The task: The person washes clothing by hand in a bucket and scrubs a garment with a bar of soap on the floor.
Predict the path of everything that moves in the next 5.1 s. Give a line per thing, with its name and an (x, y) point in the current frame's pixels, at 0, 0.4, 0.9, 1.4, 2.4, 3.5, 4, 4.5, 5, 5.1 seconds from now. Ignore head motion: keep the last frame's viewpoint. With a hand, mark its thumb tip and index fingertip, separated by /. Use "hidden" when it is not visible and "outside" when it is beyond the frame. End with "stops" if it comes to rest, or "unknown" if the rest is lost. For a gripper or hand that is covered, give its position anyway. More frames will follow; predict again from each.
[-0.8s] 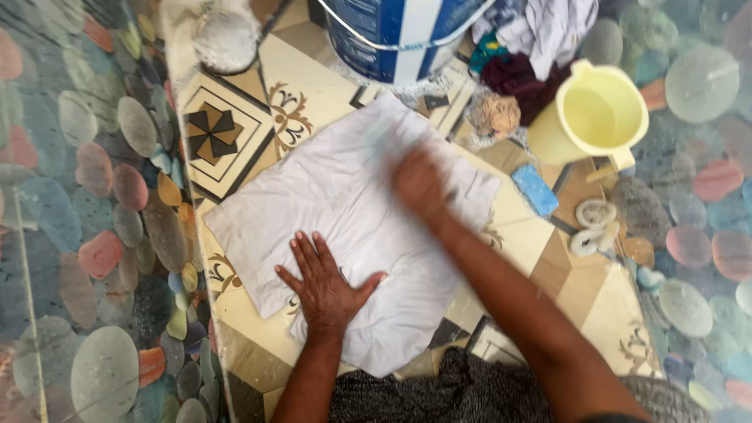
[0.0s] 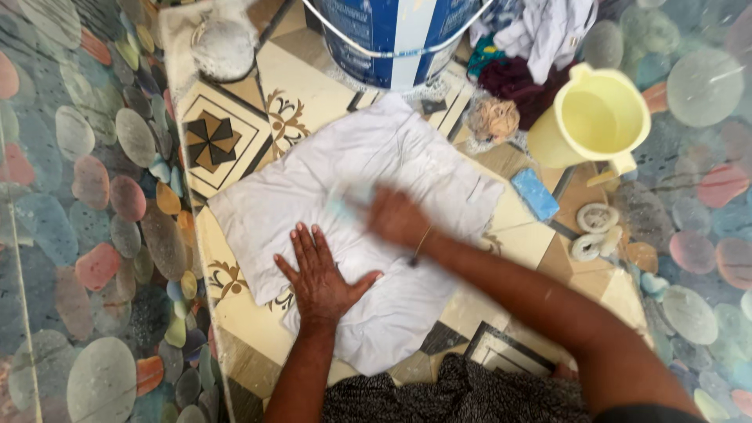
white shorts: (355, 229) (358, 231) (365, 232) (369, 227) (358, 226) (377, 215) (372, 212) (377, 214) (378, 226) (373, 233)
pale blue scrub brush: (355, 202) (386, 165) (389, 130) (321, 157) (553, 253) (562, 260) stops
blue soap bar: (535, 194) (535, 194) (535, 194) (535, 194) (535, 194) (245, 249) (237, 193) (305, 137) (393, 117) (338, 154)
left hand: (378, 270)/(311, 227) (378, 272)/(310, 230) (381, 273)/(313, 230) (381, 268)/(319, 228) (369, 264)/(315, 229) (284, 273)/(271, 268) (287, 263)/(282, 270) (284, 261)/(281, 269) (295, 274)/(280, 241) (297, 275)/(280, 242)
right hand: (378, 197)/(370, 173) (385, 173)/(386, 151) (365, 164)/(373, 141) (338, 159)/(324, 135) (552, 259)/(569, 205) (249, 264)/(232, 232) (243, 203)/(221, 189) (297, 147)/(289, 133) (377, 142)/(374, 125) (331, 174)/(324, 158)

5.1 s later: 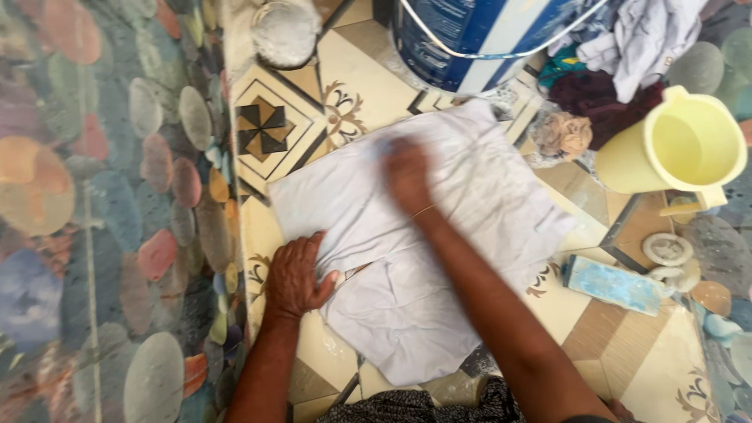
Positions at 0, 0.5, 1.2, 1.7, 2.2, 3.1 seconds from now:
white shorts: (417, 235) (413, 235) (401, 226) (407, 201) stops
blue soap bar: (385, 149) (389, 152) (462, 176) (465, 208) (419, 196) (537, 188)
left hand: (334, 269)/(319, 233) (328, 257)/(314, 221) (353, 286)/(327, 240) (338, 252)/(328, 217) stops
right hand: (373, 170)/(368, 152) (390, 162)/(391, 151) (455, 187)/(468, 160) (460, 217)/(465, 188) (405, 210)/(405, 187) (527, 196)/(541, 175)

